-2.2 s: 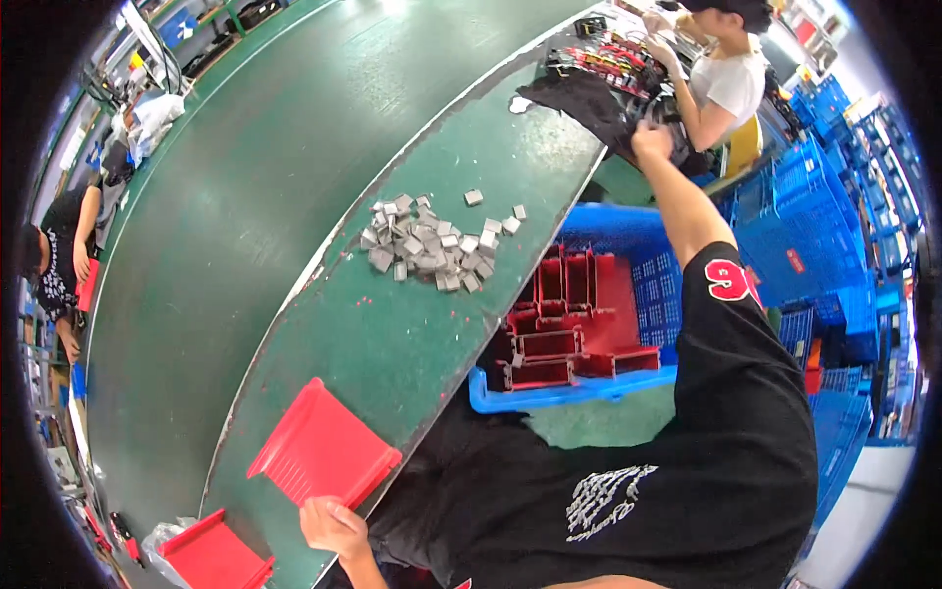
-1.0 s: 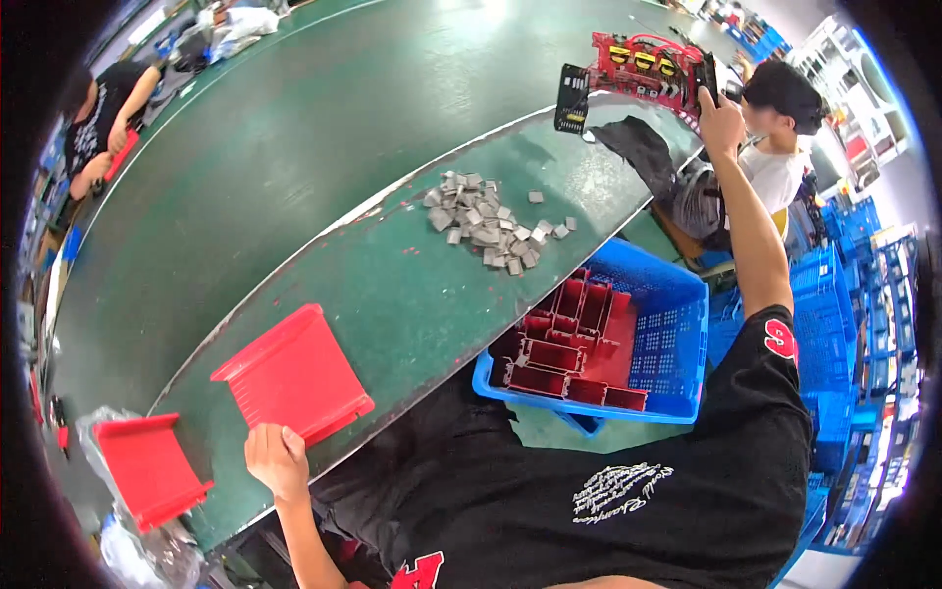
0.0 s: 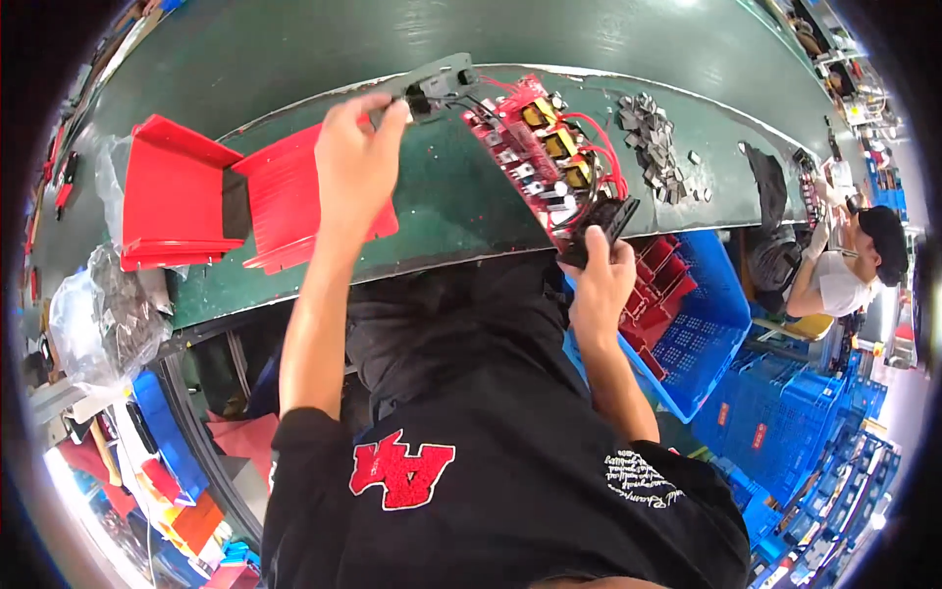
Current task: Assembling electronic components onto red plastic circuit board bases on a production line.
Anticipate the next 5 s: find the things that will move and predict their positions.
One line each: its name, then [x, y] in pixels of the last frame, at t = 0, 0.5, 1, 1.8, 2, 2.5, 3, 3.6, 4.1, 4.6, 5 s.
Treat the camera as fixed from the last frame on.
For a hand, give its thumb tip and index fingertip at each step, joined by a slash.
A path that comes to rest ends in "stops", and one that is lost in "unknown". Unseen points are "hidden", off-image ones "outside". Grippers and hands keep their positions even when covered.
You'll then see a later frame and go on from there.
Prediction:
red circuit board assembly with wired black end panels: [548, 159] [544, 175] [534, 164] [532, 179] stops
left hand: [403, 109]/[388, 108] [498, 136]/[480, 125] [555, 205]/[549, 176] [502, 136]/[506, 126] [525, 117]/[521, 107] [518, 159]/[530, 160] [522, 188]/[521, 186] [529, 177]/[525, 170] [517, 200]/[513, 190] stops
right hand: [600, 226]/[596, 234] [640, 185]/[647, 193] [635, 136]/[621, 126] [613, 140]/[603, 133] [605, 135]/[595, 127] [592, 147]/[586, 136] [588, 114]/[570, 118] [551, 154]/[547, 147] [536, 157]/[528, 147] [536, 155]/[525, 145] [534, 154]/[519, 141]

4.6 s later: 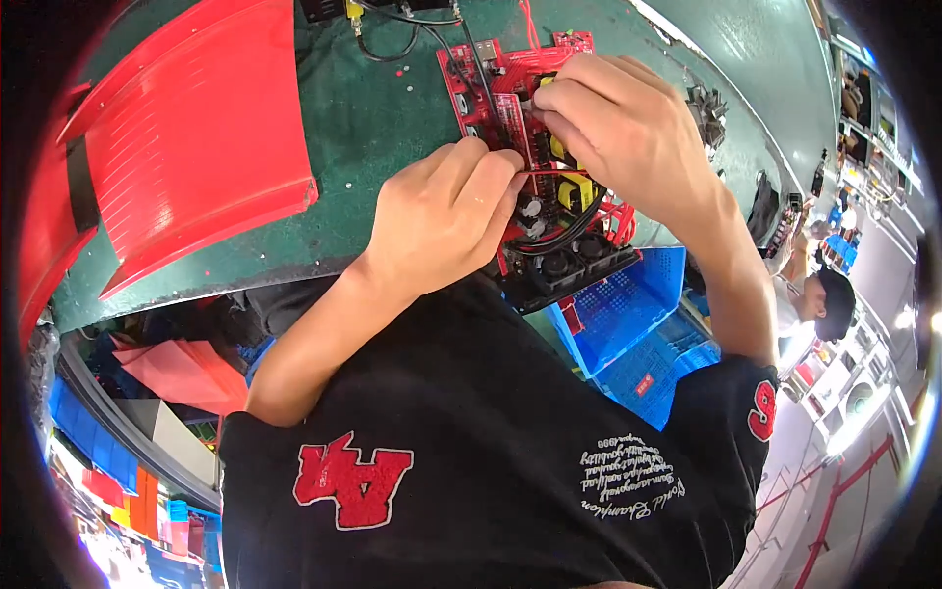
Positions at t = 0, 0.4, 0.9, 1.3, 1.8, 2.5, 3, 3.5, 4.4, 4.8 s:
left hand: [513, 179]/[512, 170] [515, 180]/[515, 169] [516, 178]/[517, 167] [515, 180]/[515, 168] [526, 182]/[522, 166] [534, 157]/[528, 143] [539, 152]/[548, 133] [520, 147]/[505, 136] [524, 174]/[509, 163] [517, 180]/[531, 158]
right hand: [563, 117]/[557, 102] [562, 116]/[554, 97] [561, 100]/[555, 83] [560, 115]/[546, 94] [565, 105]/[573, 111] [591, 124]/[585, 110] [574, 154]/[579, 131] [595, 127]/[595, 109] [557, 103]/[557, 83] [566, 142]/[562, 91]

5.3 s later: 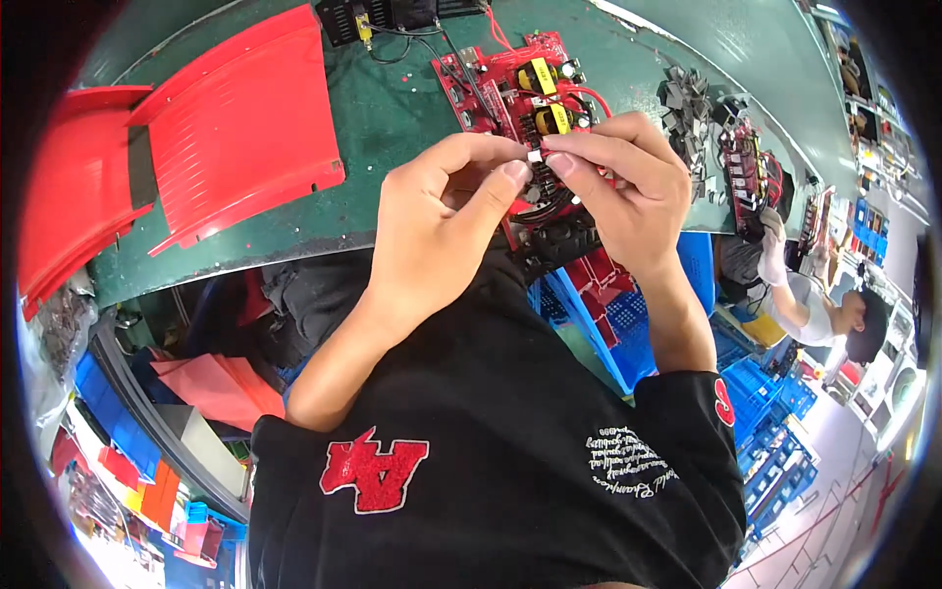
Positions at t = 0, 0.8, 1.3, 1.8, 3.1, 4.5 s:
left hand: [521, 169]/[518, 146] [515, 114]/[488, 90] [512, 107]/[486, 87] [505, 145]/[480, 107] [499, 148]/[484, 120] [501, 165]/[484, 130]
right hand: [562, 160]/[556, 137] [556, 98]/[554, 84] [556, 105]/[546, 90] [545, 106]/[539, 93] [551, 109]/[536, 94] [555, 125]/[534, 104]

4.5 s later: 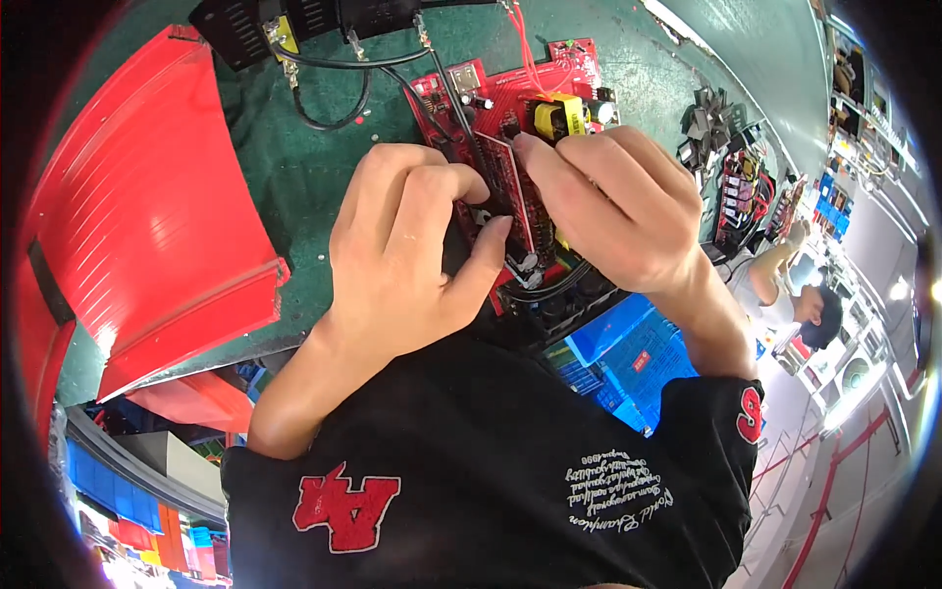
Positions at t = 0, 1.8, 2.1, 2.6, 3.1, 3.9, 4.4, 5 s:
red circuit board assembly with wired black end panels: [533, 184] [524, 168] [528, 167] [529, 190] [544, 175] [556, 163] [532, 165] [510, 159]
left hand: [489, 219]/[474, 187] [485, 241]/[480, 202] [491, 235]/[481, 196] [429, 191]/[429, 149] [442, 132]/[417, 92] [406, 173]/[413, 131] [489, 199]/[424, 106] [471, 195]/[411, 105]
right hand: [562, 166]/[545, 148] [558, 199]/[546, 148] [561, 162]/[585, 132] [571, 168]/[627, 90] [475, 174]/[508, 124] [449, 100]/[476, 85] [597, 43]/[572, 42] [568, 77]/[548, 51]

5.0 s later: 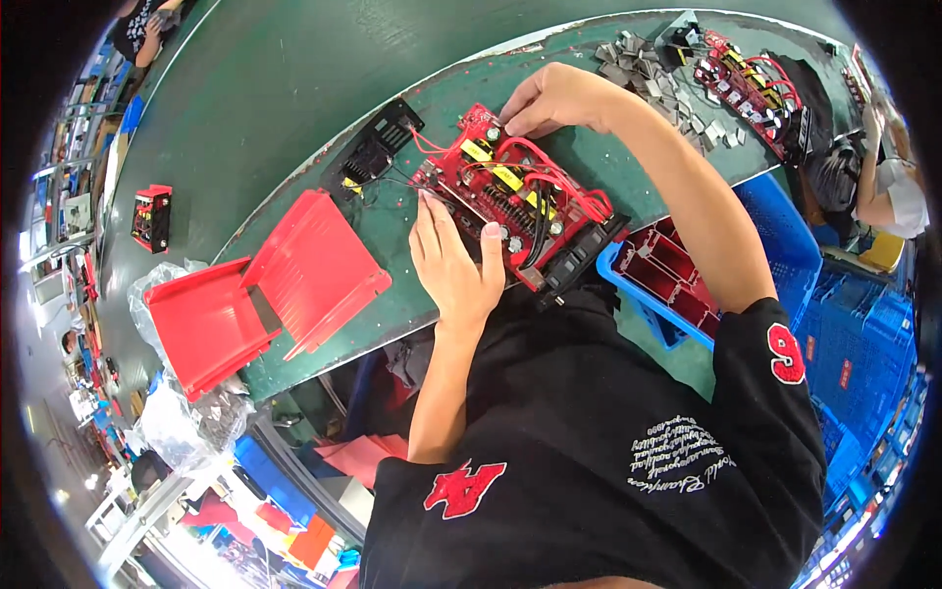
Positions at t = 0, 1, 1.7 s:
right hand: [512, 129]/[504, 122] [544, 158]/[527, 143] [574, 179]/[553, 156]

